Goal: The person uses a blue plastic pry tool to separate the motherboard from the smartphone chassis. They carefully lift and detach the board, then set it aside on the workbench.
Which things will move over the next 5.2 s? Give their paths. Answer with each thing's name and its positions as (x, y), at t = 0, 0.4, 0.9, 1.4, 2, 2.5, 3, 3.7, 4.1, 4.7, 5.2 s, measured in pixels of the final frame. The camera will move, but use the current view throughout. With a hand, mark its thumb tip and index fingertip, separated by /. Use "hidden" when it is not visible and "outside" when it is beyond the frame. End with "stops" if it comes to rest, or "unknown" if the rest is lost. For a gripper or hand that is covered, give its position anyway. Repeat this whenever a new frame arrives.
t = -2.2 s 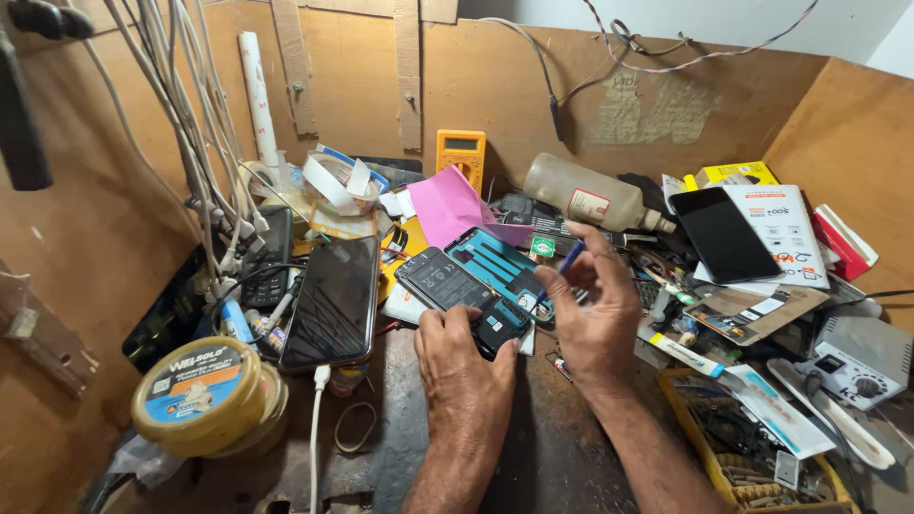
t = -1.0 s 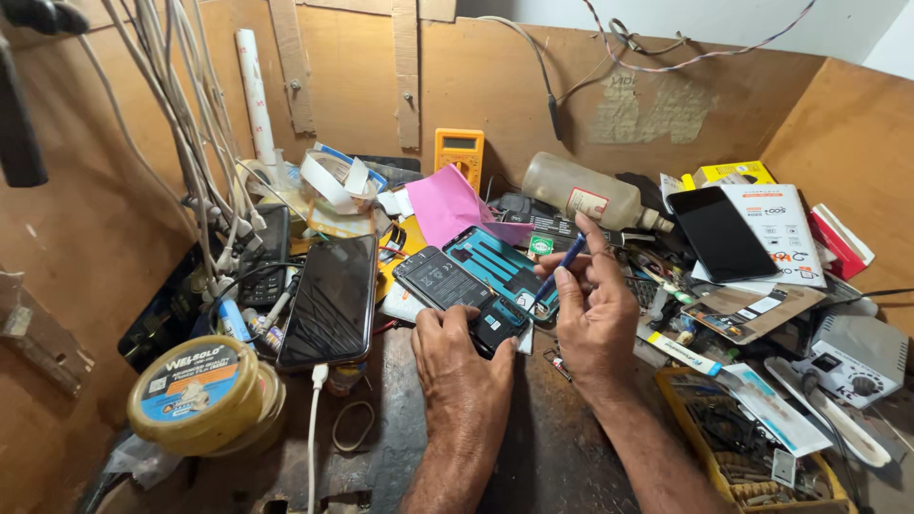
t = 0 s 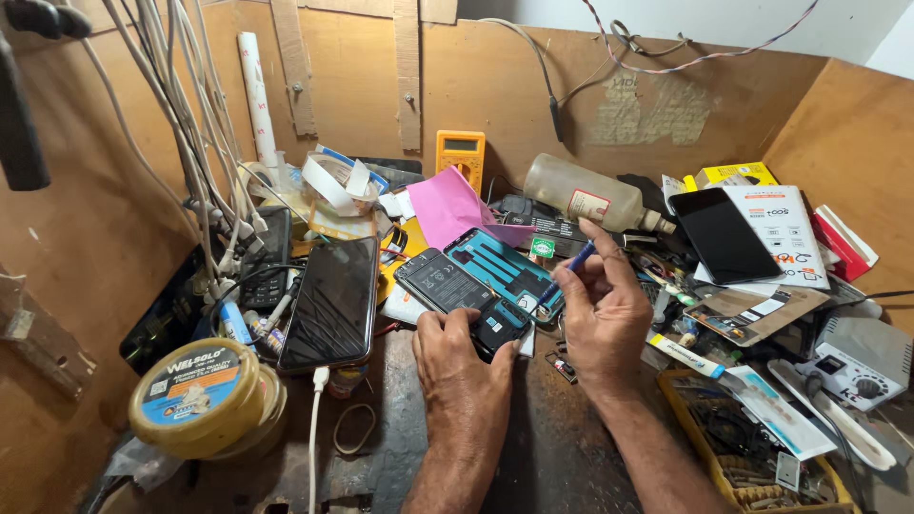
blue screwdriver-style pry tool: (571, 270) (566, 272) (567, 270) (567, 270) (578, 272) (582, 273) (583, 276) stops
black motherboard cover with teal strip: (500, 326) (500, 325) (500, 324) (500, 324) (501, 326) (501, 326) (503, 325) (506, 323) (506, 323) (503, 326) (518, 381)
left hand: (515, 348)/(471, 310) (514, 355)/(473, 312) (509, 347)/(474, 316) (513, 353)/(472, 308) (512, 349)/(473, 312) (512, 348)/(474, 310) (514, 353)/(478, 305) (492, 325)/(483, 316) (483, 324)/(478, 315) (478, 322)/(473, 315) (495, 363)/(491, 357)
right hand: (557, 269)/(584, 219) (551, 271)/(582, 221) (554, 271)/(587, 218) (558, 276)/(591, 218) (573, 275)/(608, 223) (580, 275)/(613, 226) (581, 276)/(617, 229) (583, 276)/(613, 234) (583, 277)/(614, 236) (584, 277)/(613, 238) (589, 274)/(621, 239)

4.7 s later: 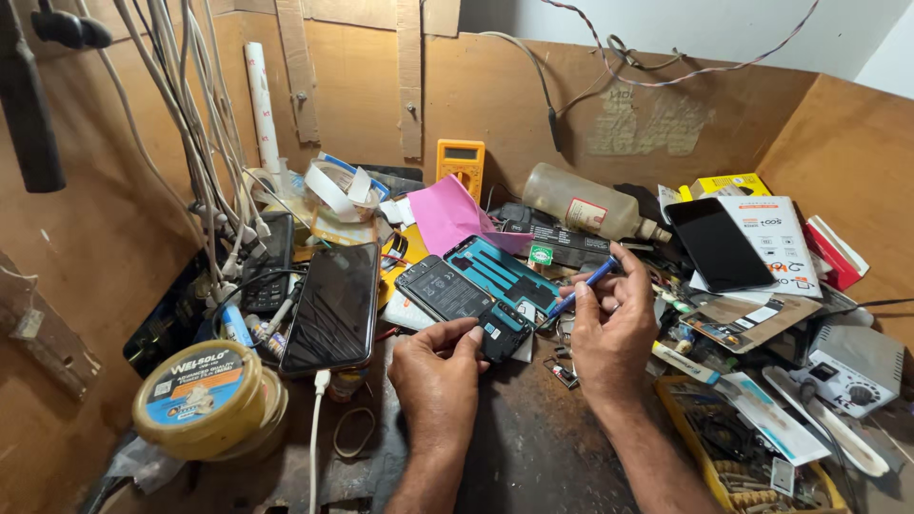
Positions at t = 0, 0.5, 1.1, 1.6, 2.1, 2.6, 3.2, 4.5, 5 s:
blue screwdriver-style pry tool: (583, 286) (589, 288) (592, 289) (591, 290) (591, 290) (580, 286) (572, 287) (600, 277) (613, 309)
black motherboard cover with teal strip: (501, 333) (516, 387) (522, 399) stops
left hand: (476, 329)/(472, 322) (493, 370)/(489, 364) (487, 359)/(481, 383) (480, 351)/(476, 389) (462, 340)/(457, 338) (476, 338)/(479, 322) (481, 360)/(493, 335) (470, 348)/(475, 324) (470, 343)/(477, 318)
right hand: (581, 285)/(610, 247) (586, 282)/(617, 248) (589, 282)/(620, 247) (590, 282)/(620, 247) (591, 282)/(621, 247) (579, 282)/(606, 243) (556, 297)/(595, 247) (588, 285)/(596, 269) (613, 317)/(622, 304)

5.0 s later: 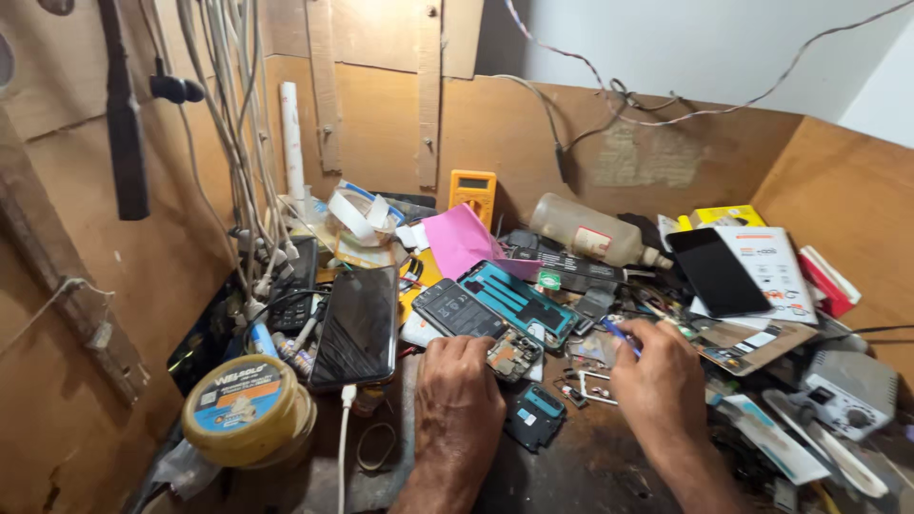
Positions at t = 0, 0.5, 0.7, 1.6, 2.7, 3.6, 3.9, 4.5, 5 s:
blue screwdriver-style pry tool: (618, 333) (606, 349) (605, 346) (610, 361) stops
small cleaning brush: hidden hidden hidden hidden (667, 284) (518, 360) (557, 332) (527, 368) (530, 357)
left hand: (480, 364)/(486, 340) (479, 364)/(485, 344) (479, 367)/(483, 347) (474, 365)/(477, 346) (472, 363)/(476, 344) (504, 342)/(504, 324) (460, 363)/(463, 306) (473, 371)/(457, 317) (489, 384)/(450, 306)
right hand: (617, 342)/(625, 329) (605, 360)/(610, 355) (602, 357)/(609, 345) (678, 320)/(677, 327) (673, 297)/(673, 280) (528, 375)/(516, 377) (555, 346)/(546, 317) (538, 396)/(517, 355) (546, 389)/(530, 353)

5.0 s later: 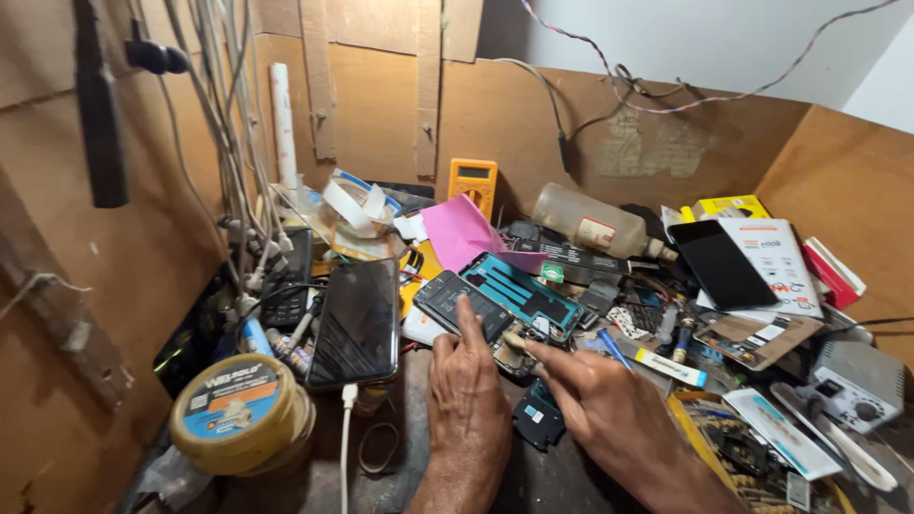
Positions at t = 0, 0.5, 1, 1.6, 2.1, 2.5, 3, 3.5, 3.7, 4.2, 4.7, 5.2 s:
small cleaning brush: (533, 351) (524, 351) (519, 368) (534, 379) (563, 358) (554, 373) (558, 360) (576, 354) (562, 357) (544, 338) (535, 333) (530, 331)
left hand: (490, 378)/(450, 299) (475, 373)/(448, 299) (471, 379)/(447, 300) (472, 379)/(451, 305) (484, 374)/(490, 335) (485, 374)/(490, 331) (482, 381)/(488, 332) (484, 367)/(488, 328) (488, 374)/(490, 331) (526, 368)/(490, 328) (526, 370)/(492, 321) (519, 372)/(492, 323)
right hand: (549, 384)/(531, 347) (541, 387)/(521, 347) (538, 400)/(513, 358) (555, 414)/(529, 368) (570, 386)/(559, 352) (565, 400)/(551, 364) (568, 386)/(554, 357) (578, 377)/(575, 353) (573, 379)/(564, 356) (551, 362)/(542, 333) (543, 347)/(538, 331) (535, 348)/(530, 330)

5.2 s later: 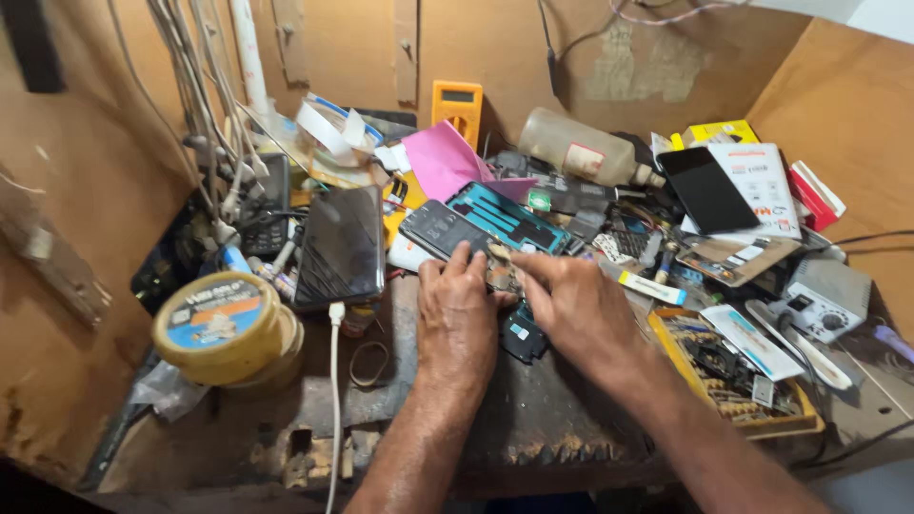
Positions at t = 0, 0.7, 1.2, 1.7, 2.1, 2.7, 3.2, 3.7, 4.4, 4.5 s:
small cleaning brush: (517, 261) (520, 273) (539, 296) (545, 293) (568, 279) (551, 259) (548, 255) (559, 268) (553, 285) (564, 280)
left hand: (506, 303)/(479, 256) (508, 306)/(474, 251) (517, 315)/(471, 252) (530, 318)/(474, 254) (525, 317)/(477, 258) (512, 309)/(472, 252) stops
right hand: (522, 277)/(517, 261) (528, 292)/(521, 270) (538, 312)/(528, 293) (553, 312)/(534, 288) (574, 294)/(572, 282) (553, 274)/(549, 259) (551, 272)/(550, 254) (566, 286)/(566, 274) (559, 302)/(556, 286) (567, 295)/(563, 279)

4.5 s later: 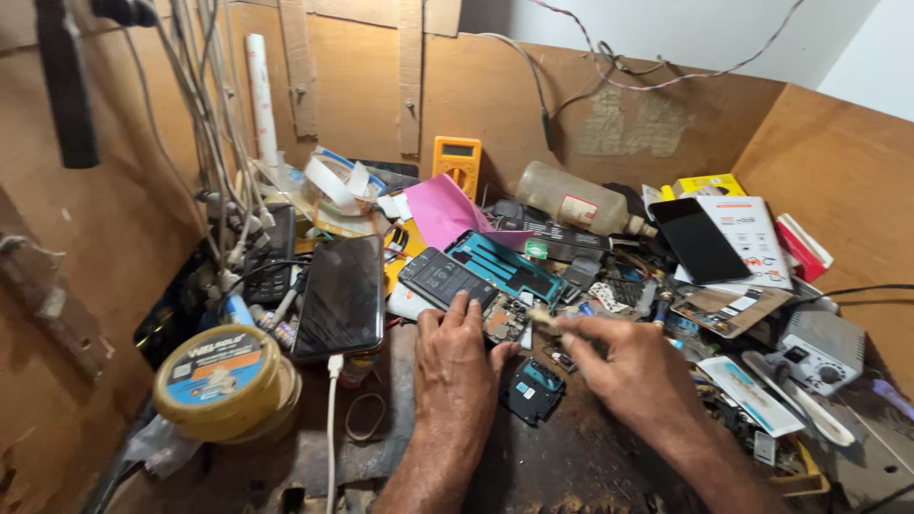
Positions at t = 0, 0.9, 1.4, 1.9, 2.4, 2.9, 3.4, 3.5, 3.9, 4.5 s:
small cleaning brush: (561, 327) (521, 317) (521, 311) (516, 317) (520, 328) (509, 336) (529, 341) (543, 332) (541, 340) (528, 347)
left hand: (510, 355)/(472, 296) (508, 353)/(470, 301) (508, 354)/(473, 302) (508, 354)/(471, 302) (508, 353)/(470, 296) (503, 355)/(432, 264) (513, 362)/(427, 266) (519, 361)/(428, 267) (528, 370)/(434, 268) (523, 368)/(437, 274)
right hand: (565, 342)/(561, 326) (522, 331)/(520, 311) (523, 328)/(524, 319) (521, 329)/(517, 315) (527, 348)/(518, 323) (518, 353)/(509, 327) (536, 359)/(527, 335) (550, 351)/(542, 330) (548, 365)/(538, 340) (542, 372)/(527, 346)

